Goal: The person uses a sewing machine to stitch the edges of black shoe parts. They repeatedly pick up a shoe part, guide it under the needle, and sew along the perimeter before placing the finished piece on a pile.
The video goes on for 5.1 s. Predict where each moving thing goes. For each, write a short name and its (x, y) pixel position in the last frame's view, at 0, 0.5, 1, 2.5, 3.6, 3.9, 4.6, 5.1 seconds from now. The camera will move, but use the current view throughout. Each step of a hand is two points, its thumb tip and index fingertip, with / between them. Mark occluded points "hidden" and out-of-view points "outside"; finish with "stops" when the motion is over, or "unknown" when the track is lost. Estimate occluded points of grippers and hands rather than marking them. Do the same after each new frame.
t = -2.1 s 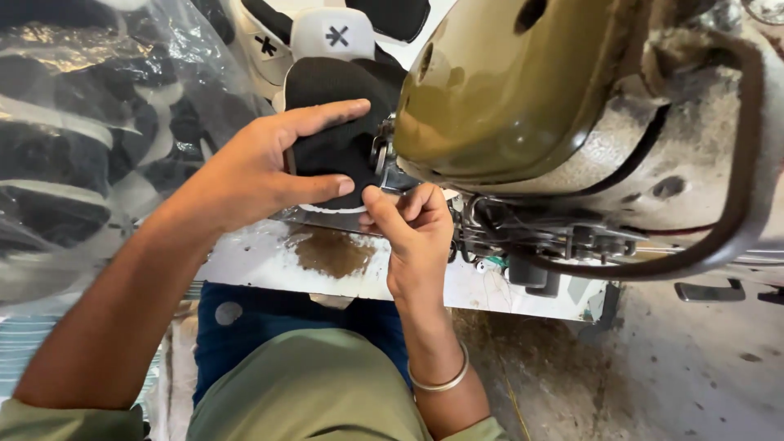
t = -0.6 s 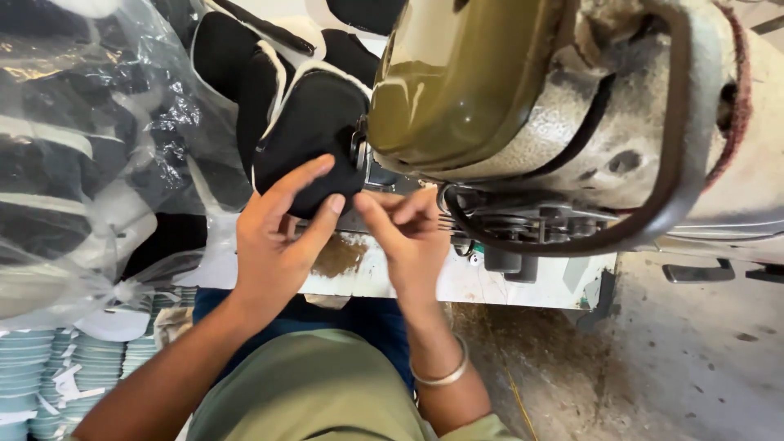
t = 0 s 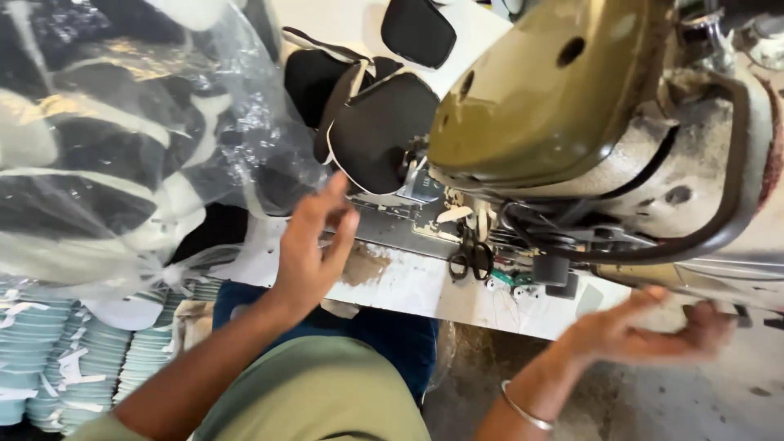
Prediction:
black shoe part with white backing: hidden (274, 185) (343, 274) (353, 271) (367, 172) (371, 156) (364, 131) (353, 146)
left hand: (353, 218)/(344, 182) (281, 190)/(242, 161) (302, 288)/(309, 251) (365, 316)/(377, 267) (375, 227)/(389, 166) (378, 207)/(395, 148) (387, 181)/(394, 116) (340, 169)/(331, 134)
right hand: (663, 295)/(687, 309) (368, 280)/(381, 266) (374, 273)/(355, 255) (399, 268)/(391, 253) (398, 218)/(426, 226) (397, 212)/(425, 219) (409, 188)/(429, 212) (408, 192)/(437, 211)

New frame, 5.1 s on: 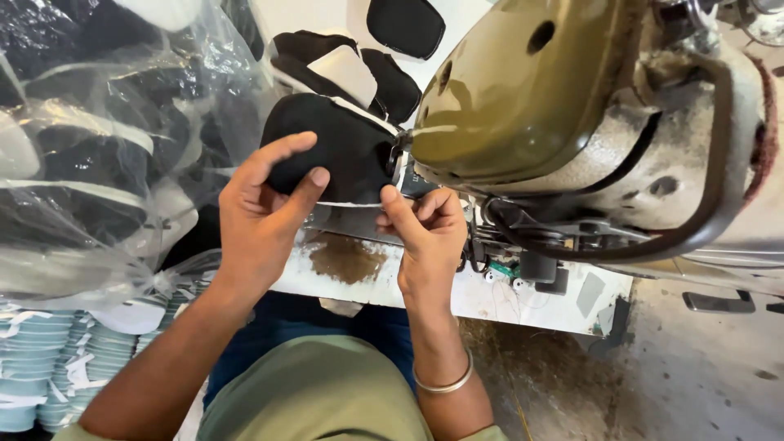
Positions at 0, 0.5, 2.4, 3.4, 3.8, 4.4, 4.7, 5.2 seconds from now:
black shoe part with white backing: (332, 149) (331, 193) (393, 23) (393, 20) (388, 18) (381, 15) stops
black-handled scissors: (473, 250) (473, 250) (473, 250) (461, 250) (485, 265) (520, 253) stops
left hand: (319, 175)/(307, 139) (345, 239)/(342, 217) (417, 35)/outside (450, 33)/outside (453, 28)/outside (445, 24)/outside (436, 20)/outside (438, 26)/outside
right hand: (393, 194)/(424, 214) (399, 195)/(421, 215) outside (461, 259)/(472, 251) (478, 300)/(493, 294) (515, 299)/(553, 265) (524, 302)/(556, 267) (522, 300)/(552, 263)

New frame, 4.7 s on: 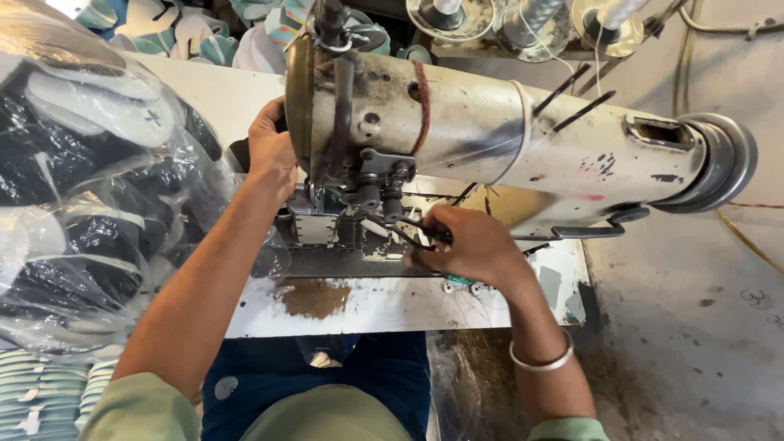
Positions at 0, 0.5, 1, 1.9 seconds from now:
black shoe part with white backing: (281, 123) (284, 123) (286, 118) (280, 158)
black-handled scissors: (402, 229) (398, 229) (404, 224) (395, 251)
left hand: (316, 116)/(304, 95) (320, 119)/(308, 96) (319, 118)/(306, 92) (316, 191)/(305, 148)
right hand: (407, 261)/(432, 237) (405, 260)/(428, 235) (392, 245)/(423, 229) (376, 278)/(384, 273)

